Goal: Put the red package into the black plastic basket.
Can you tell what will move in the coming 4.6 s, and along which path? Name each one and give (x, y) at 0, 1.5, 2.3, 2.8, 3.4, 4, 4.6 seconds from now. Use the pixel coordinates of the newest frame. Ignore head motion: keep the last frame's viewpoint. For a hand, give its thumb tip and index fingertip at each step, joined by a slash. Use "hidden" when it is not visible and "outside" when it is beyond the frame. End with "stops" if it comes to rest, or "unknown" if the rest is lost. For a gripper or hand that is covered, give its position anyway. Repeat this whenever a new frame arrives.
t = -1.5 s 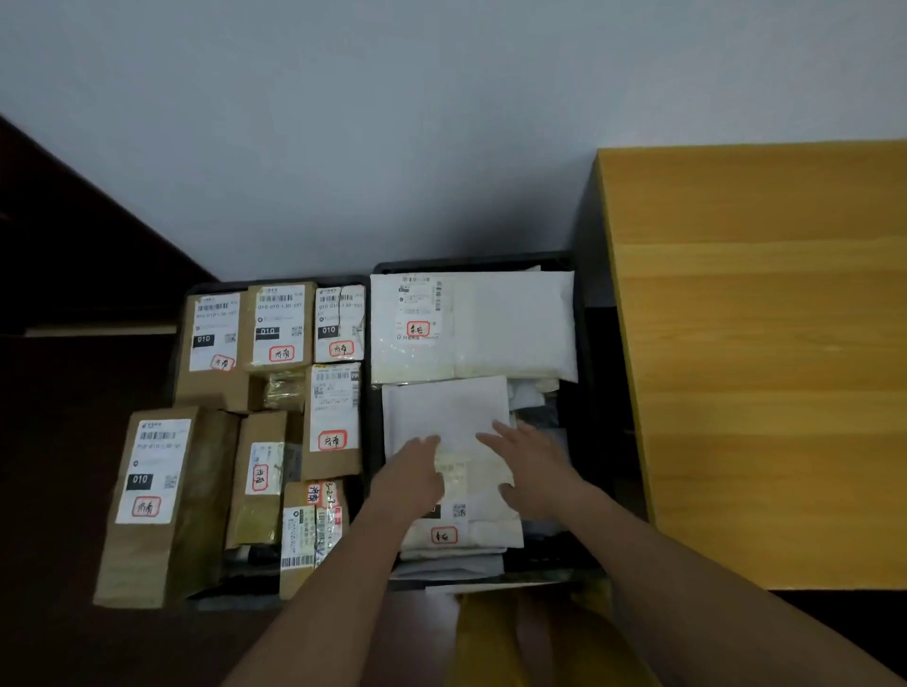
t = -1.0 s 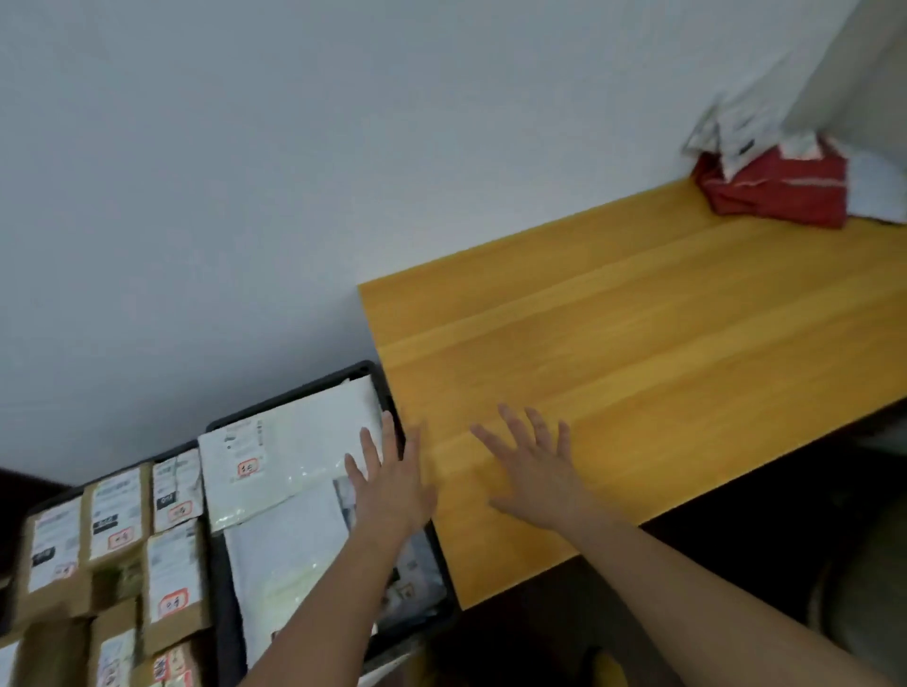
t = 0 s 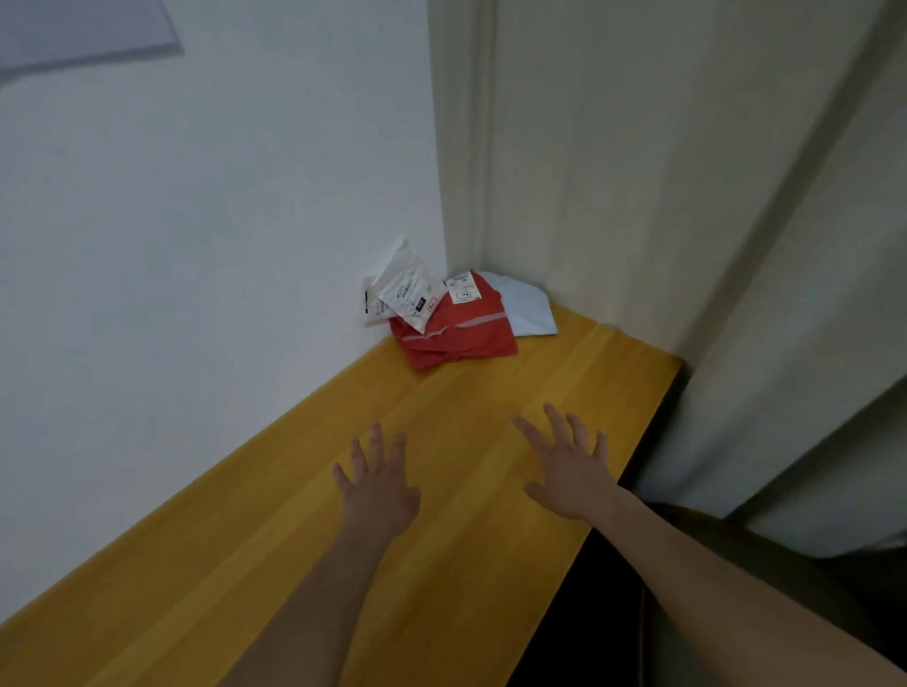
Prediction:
white padded mailer marked 010: (408, 288) (407, 313) (381, 353) (315, 415) (208, 619) outside outside
left hand: (418, 484)/(399, 427) (410, 350)/(378, 336) (369, 403)/(375, 396) (323, 465)/(327, 457) outside/(223, 669) outside outside
right hand: (521, 478)/(516, 408) (435, 308)/(427, 307) (412, 360)/(403, 361) (355, 405)/(337, 419) (253, 584)/(240, 597) outside outside

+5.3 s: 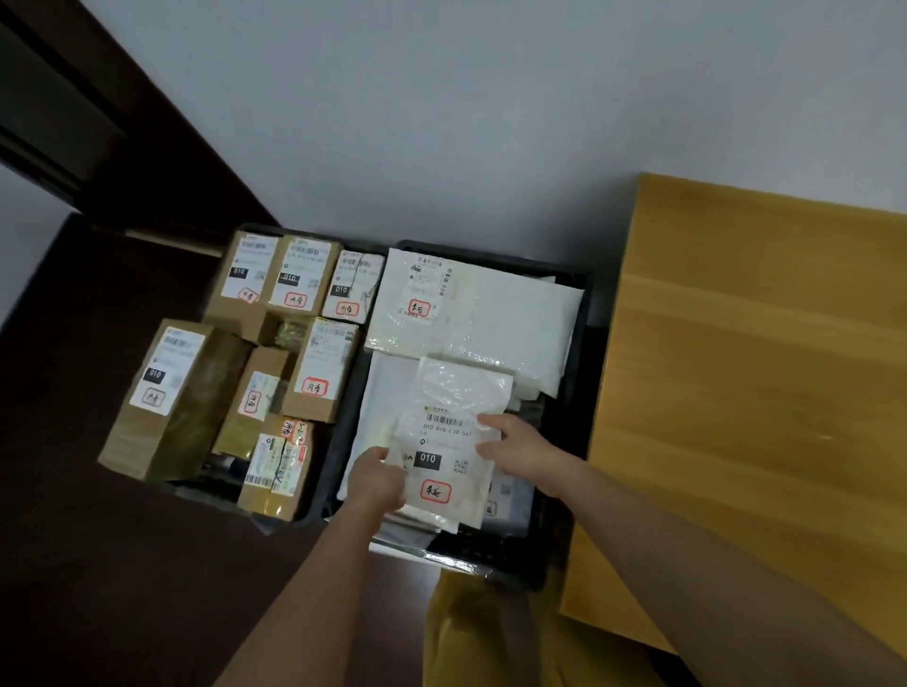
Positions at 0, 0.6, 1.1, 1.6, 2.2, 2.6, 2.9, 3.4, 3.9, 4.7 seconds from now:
white padded mailer marked 010: (449, 439) (421, 426) (410, 408) stops
left hand: (390, 469)/(394, 456) (401, 488)/(411, 437) (476, 417)/(478, 349) (878, 485)/outside outside outside outside outside outside outside
right hand: (480, 446)/(480, 415) (457, 484)/(450, 435) (502, 434)/(522, 355) outside outside outside outside outside outside outside

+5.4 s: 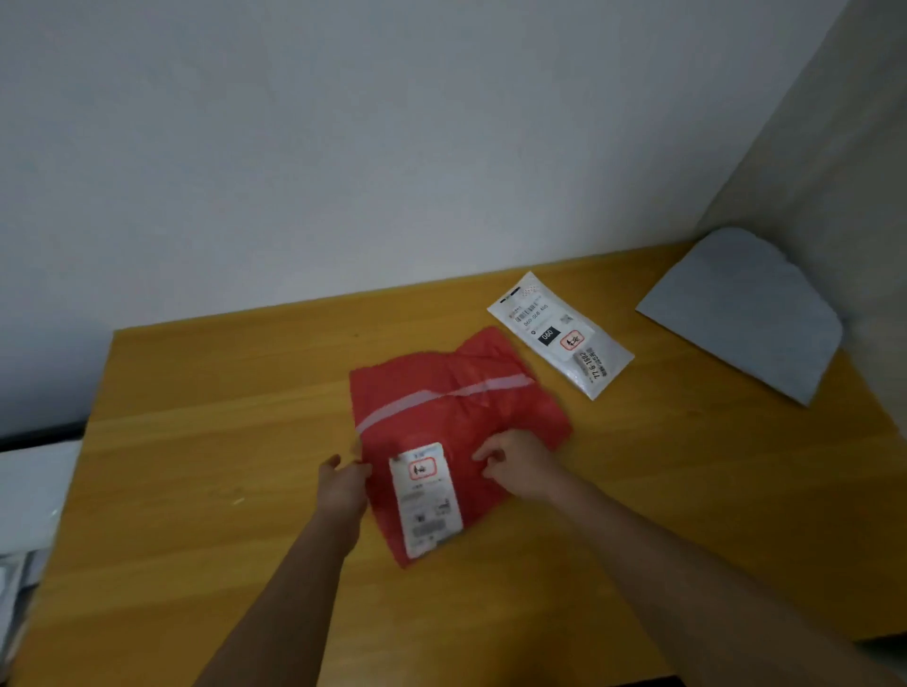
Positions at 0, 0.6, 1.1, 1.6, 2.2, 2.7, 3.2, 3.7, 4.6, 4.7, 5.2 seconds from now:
red plastic package: (451, 432) (420, 463) (338, 460) (69, 602) outside outside outside outside outside outside outside
left hand: (371, 473)/(347, 460) (348, 506)/(352, 501) (257, 533)/(266, 510) outside outside outside outside outside outside outside outside
right hand: (496, 466)/(476, 454) (481, 443)/(492, 398) (430, 415)/(407, 384) (181, 517)/(162, 489) outside outside outside outside/(27, 628) outside/(10, 582) outside/(29, 582) (15, 685)/(19, 589)

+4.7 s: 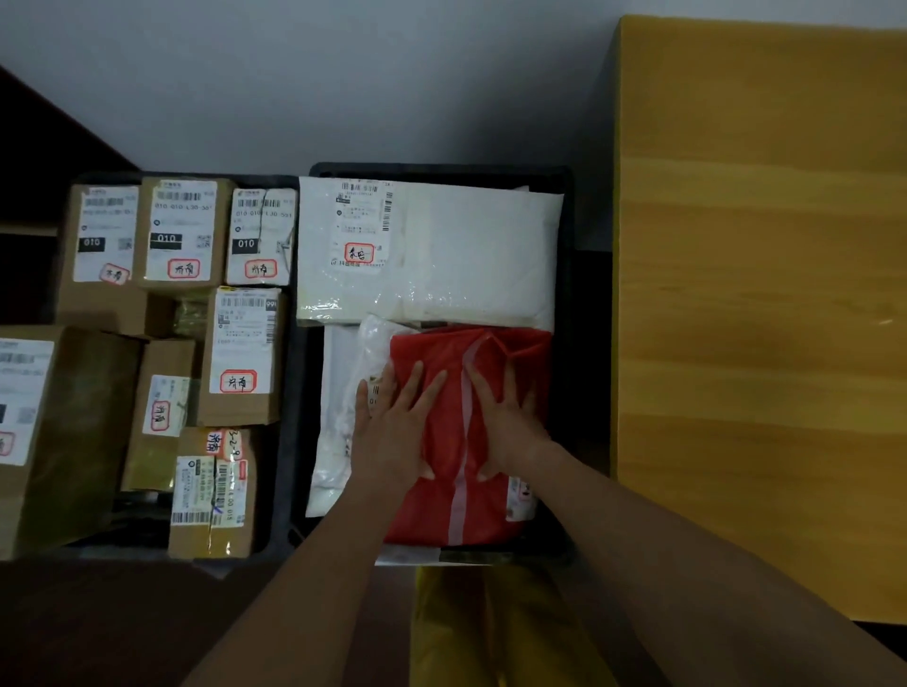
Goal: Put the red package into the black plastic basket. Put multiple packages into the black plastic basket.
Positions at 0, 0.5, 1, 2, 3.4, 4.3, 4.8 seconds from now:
left hand: (436, 465)/(438, 361) (442, 470)/(441, 362) (467, 462)/(482, 321) outside outside outside outside
right hand: (477, 479)/(470, 359) (478, 466)/(470, 364) (537, 472)/(561, 349) outside outside outside outside

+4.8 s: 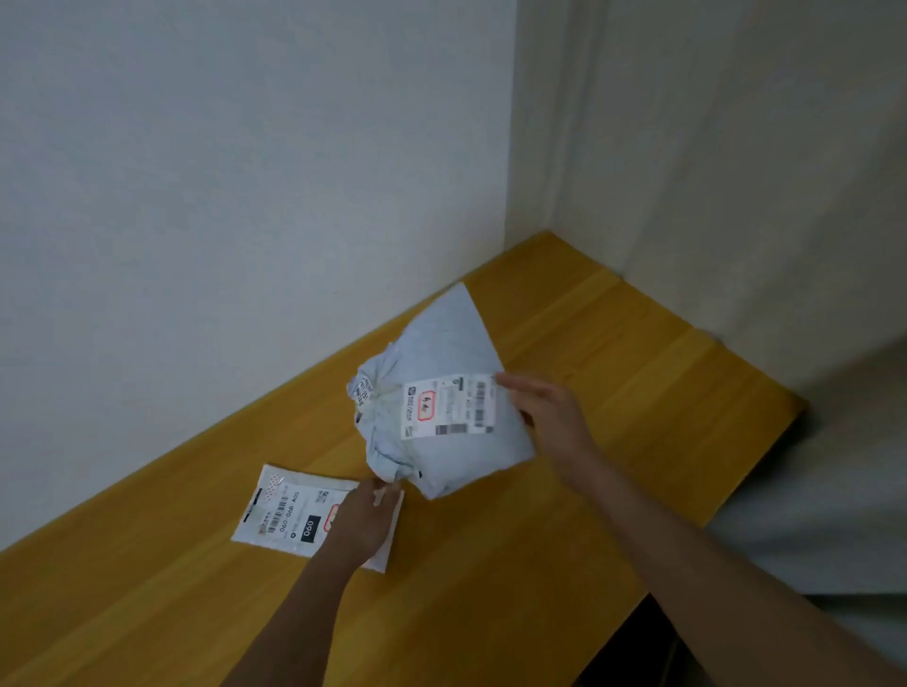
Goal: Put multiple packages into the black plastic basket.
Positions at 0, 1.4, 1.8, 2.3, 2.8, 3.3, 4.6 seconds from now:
light gray plastic package: (439, 399) (469, 457) (391, 464) outside outside outside outside
left hand: (396, 480)/(389, 485) (414, 467)/(398, 462) (337, 510)/(309, 515) outside outside outside outside
right hand: (508, 391)/(493, 376) (528, 438)/(536, 398) (458, 412)/(442, 380) (201, 682)/(166, 648) outside outside outside

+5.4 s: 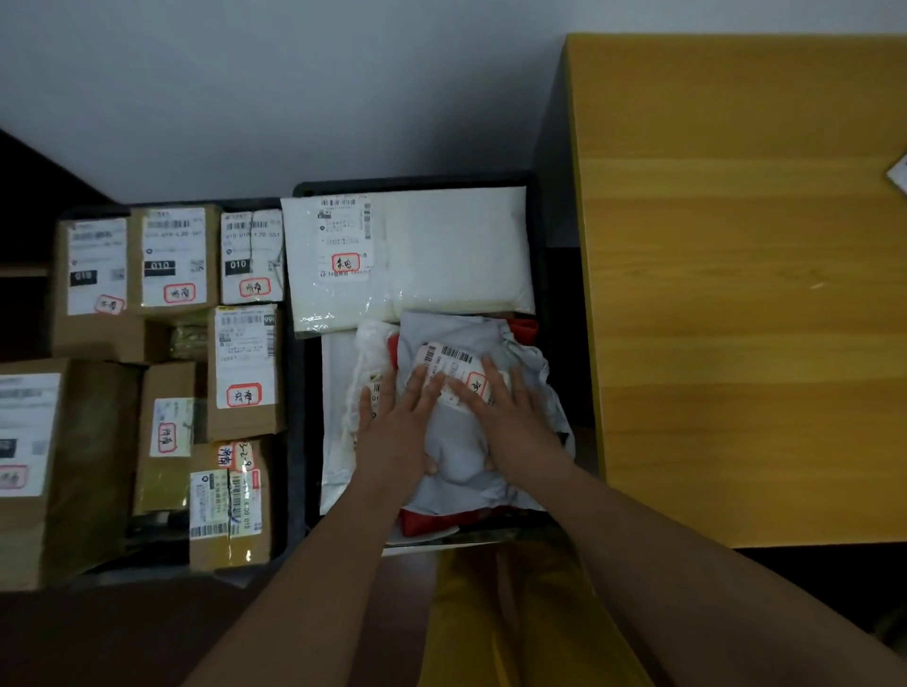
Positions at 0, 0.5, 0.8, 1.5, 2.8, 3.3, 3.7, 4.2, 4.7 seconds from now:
narrow white mailer marked 060: (898, 173) (898, 173) (898, 173) (898, 173) (782, 267) (423, 428) (357, 454) (371, 419) (347, 415)
left hand: (437, 455)/(434, 365) (488, 370)/(497, 270) (676, 297)/(729, 185) outside (813, 325)/(799, 257) (406, 508)/(382, 453) (344, 509)/(314, 468) (381, 456)/(346, 363) (364, 461)/(370, 356)
right hand: (491, 438)/(455, 371) (568, 381)/(577, 292) (738, 332)/(813, 218) outside (869, 308)/(876, 267) (506, 469)/(485, 430) (506, 450)/(490, 418) (452, 464)/(452, 346) (444, 470)/(438, 354)

